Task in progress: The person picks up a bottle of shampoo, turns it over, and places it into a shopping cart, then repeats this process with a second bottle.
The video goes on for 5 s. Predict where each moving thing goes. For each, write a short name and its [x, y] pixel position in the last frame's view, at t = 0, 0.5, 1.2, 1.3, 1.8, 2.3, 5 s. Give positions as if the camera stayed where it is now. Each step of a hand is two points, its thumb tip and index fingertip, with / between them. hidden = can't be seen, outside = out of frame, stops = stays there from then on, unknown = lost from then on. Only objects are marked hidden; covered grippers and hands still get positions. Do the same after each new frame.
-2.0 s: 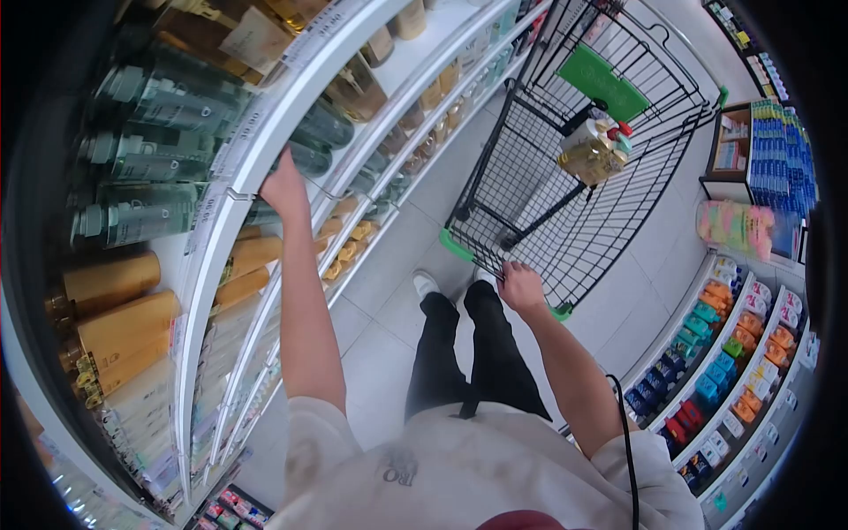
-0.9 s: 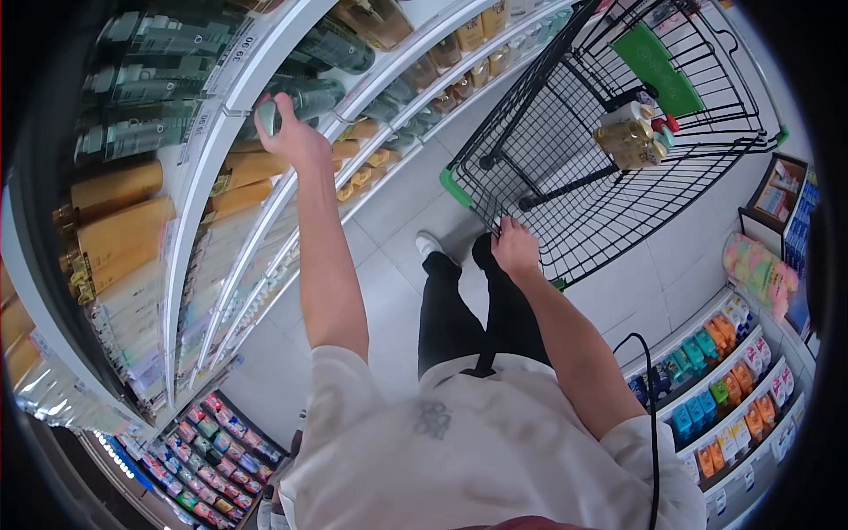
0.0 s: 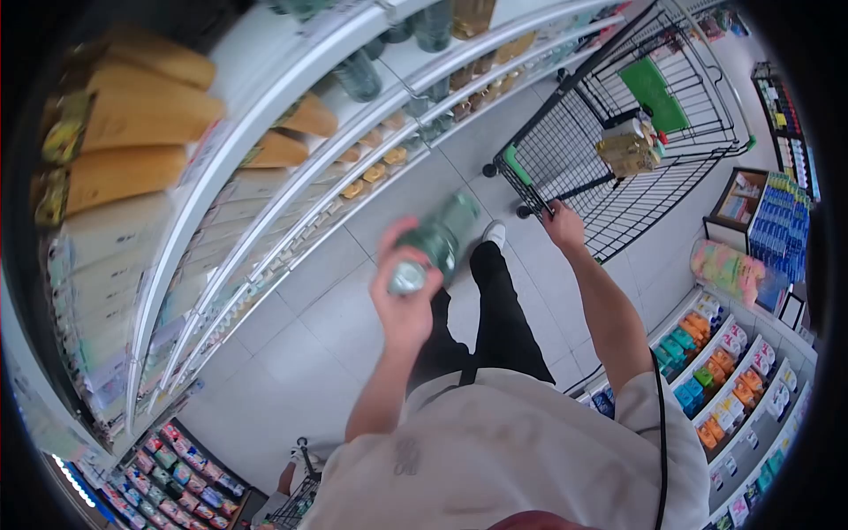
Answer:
green translucent pump shampoo bottle: [435, 242] [398, 389] [522, 353] [549, 337] [638, 246] [626, 232] hidden
left hand: [438, 269]/[425, 261] [411, 411]/[403, 400] [379, 168]/[355, 138] [369, 113]/[338, 97] [371, 67]/[341, 74] [379, 61]/[340, 61] unknown
right hand: [545, 213]/[552, 207] [421, 406]/[411, 351] [488, 372]/[532, 323] [515, 357]/[558, 304] [610, 263]/[642, 222] [603, 251]/[630, 209] unknown

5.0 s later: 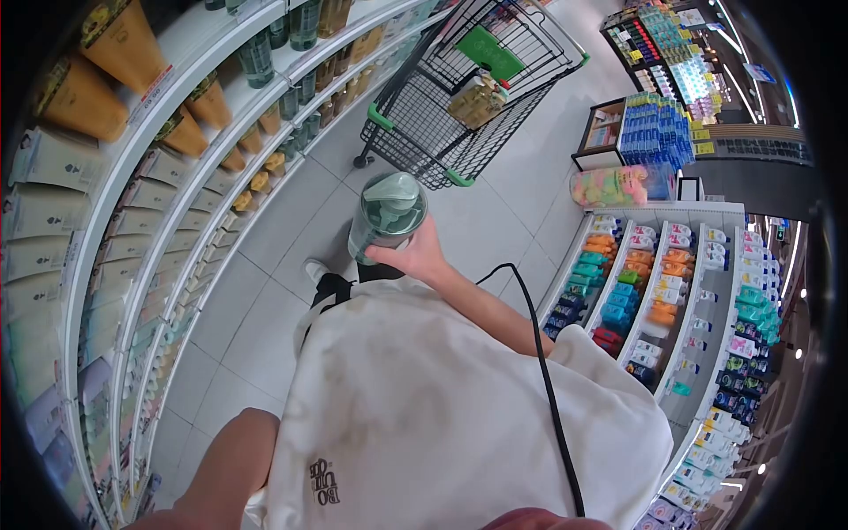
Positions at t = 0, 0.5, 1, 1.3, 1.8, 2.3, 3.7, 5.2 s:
green translucent pump shampoo bottle: hidden hidden hidden [386, 201] [371, 204] [363, 220] [396, 145] [416, 109]

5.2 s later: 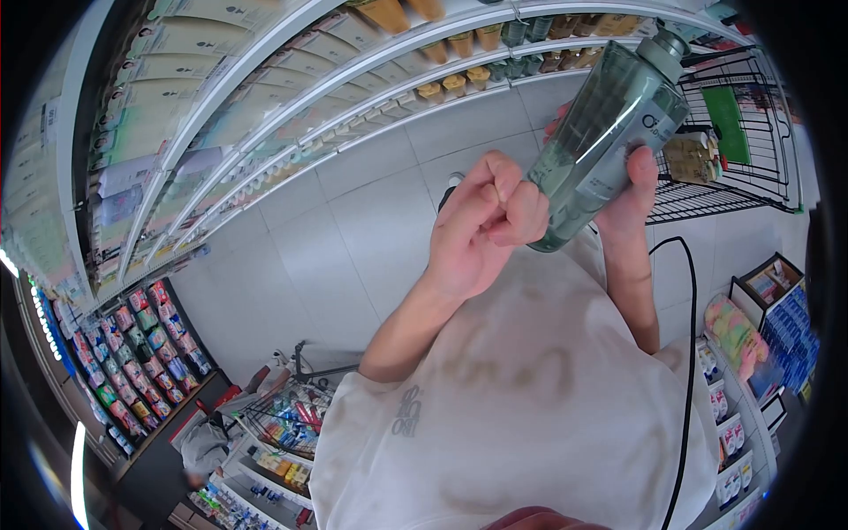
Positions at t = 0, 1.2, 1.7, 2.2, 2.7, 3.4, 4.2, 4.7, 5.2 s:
green translucent pump shampoo bottle: [603, 143] [624, 163] [623, 167] [623, 164] [576, 155] [351, 155] [276, 169] [338, 126] [439, 74]
left hand: [489, 181]/[505, 201] [518, 242]/[516, 235] [535, 219]/[534, 231] [546, 229]/[545, 234] [475, 195]/[484, 208] [264, 180]/[279, 191] [225, 174]/[234, 182] [287, 112]/[297, 121] [367, 65]/[378, 78]
right hand: [649, 158]/[583, 94] [667, 177]/[604, 108] [664, 181]/[602, 113] [665, 172]/[605, 118] [618, 154]/[557, 106] [351, 115]/[353, 115] [268, 149]/[288, 134] [336, 97]/[358, 89] [449, 33]/[457, 42]

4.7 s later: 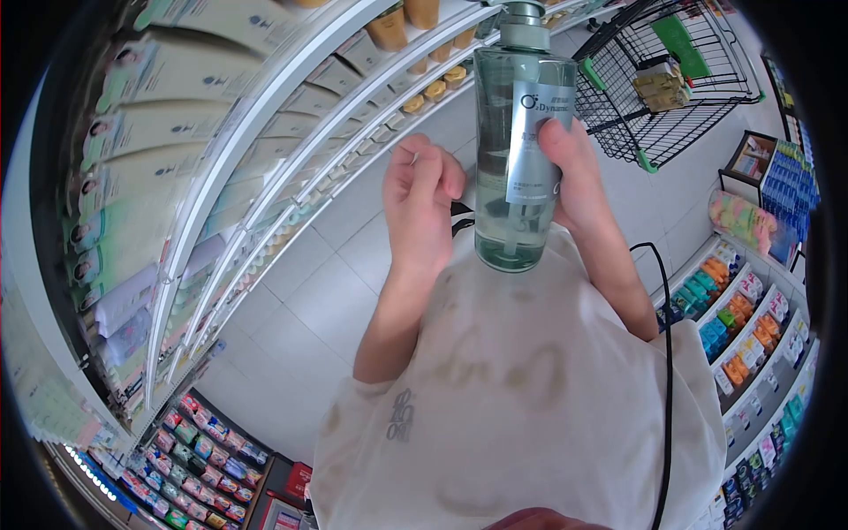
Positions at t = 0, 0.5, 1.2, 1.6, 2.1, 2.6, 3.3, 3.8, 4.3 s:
green translucent pump shampoo bottle: [519, 154] [578, 89] [528, 130] [442, 198] [426, 212] [443, 181] [470, 154] [447, 172] [400, 246]
left hand: [426, 145]/[440, 155] [509, 80]/[522, 94] [433, 145]/[468, 177] [350, 246]/[383, 255] [367, 248]/[346, 212] [399, 186]/[408, 142] [385, 187]/[470, 78] [372, 225]/[431, 111] [333, 288]/[393, 181]
right hand: [545, 121]/[508, 108] [594, 50]/[561, 52] [566, 66]/[510, 83] [469, 122]/[419, 148] [445, 152]/[413, 157] [455, 203]/[466, 115] [550, 196]/[547, 186] [506, 262]/[482, 195] [469, 313]/[450, 239]

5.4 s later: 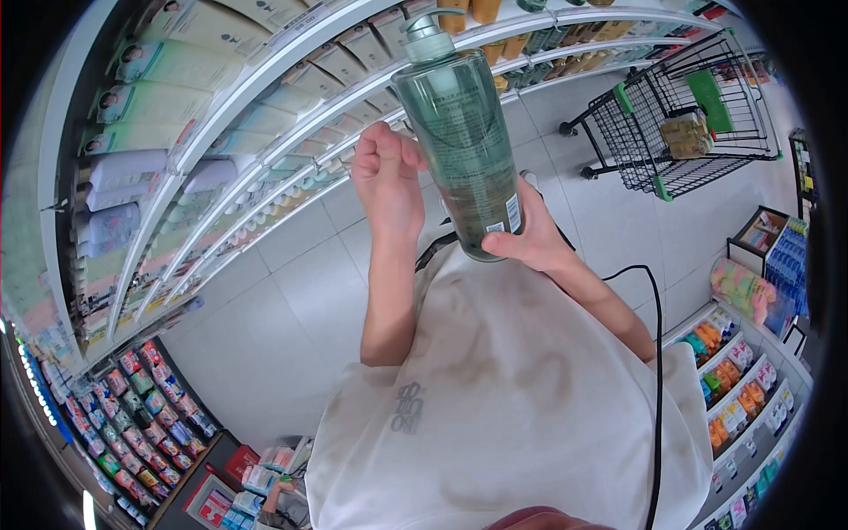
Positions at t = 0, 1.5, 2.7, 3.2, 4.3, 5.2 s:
green translucent pump shampoo bottle: [464, 150] [655, 91] hidden [649, 80] [618, 63] [607, 48]
left hand: [383, 133]/[393, 129] [665, 76]/[655, 88] [623, 43]/[617, 44] [651, 54]/[648, 66] [626, 46]/[616, 50] [601, 26]/[606, 32]
right hand: [480, 244]/[470, 175] [691, 166]/[655, 111] unknown

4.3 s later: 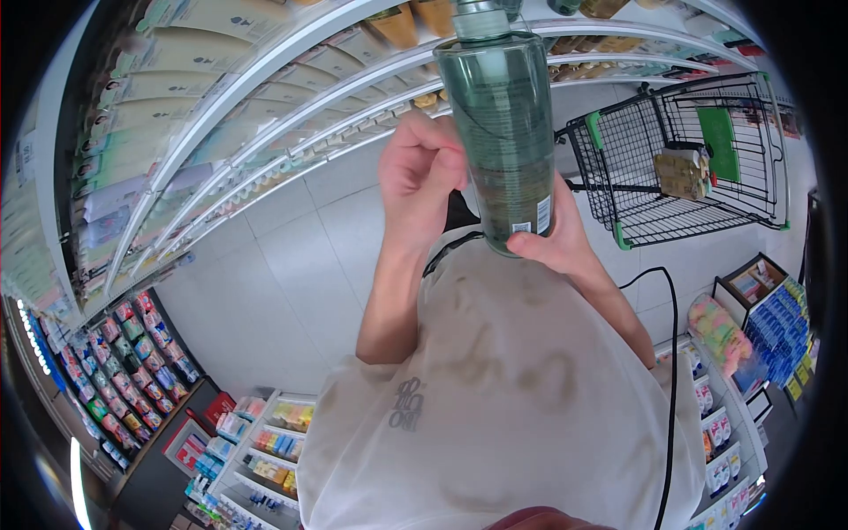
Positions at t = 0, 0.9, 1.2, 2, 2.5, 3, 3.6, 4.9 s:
green translucent pump shampoo bottle: [502, 139] [492, 118] [513, 136] [549, 162] [510, 141] [471, 111] [483, 126] [522, 226]
left hand: [457, 152]/[449, 153] [441, 115]/[451, 120] [483, 149]/[479, 148] [491, 181]/[499, 195] [385, 135]/[428, 175] [363, 103]/[397, 133] [392, 111]/[398, 109] [435, 209]/[558, 144]
right hand: [512, 243]/[510, 160] [496, 217]/[497, 139] [522, 241]/[516, 153] [558, 273]/[553, 181] [528, 244]/[518, 160] [486, 204]/[482, 136] [501, 229]/[495, 147] [557, 341]/[522, 222]

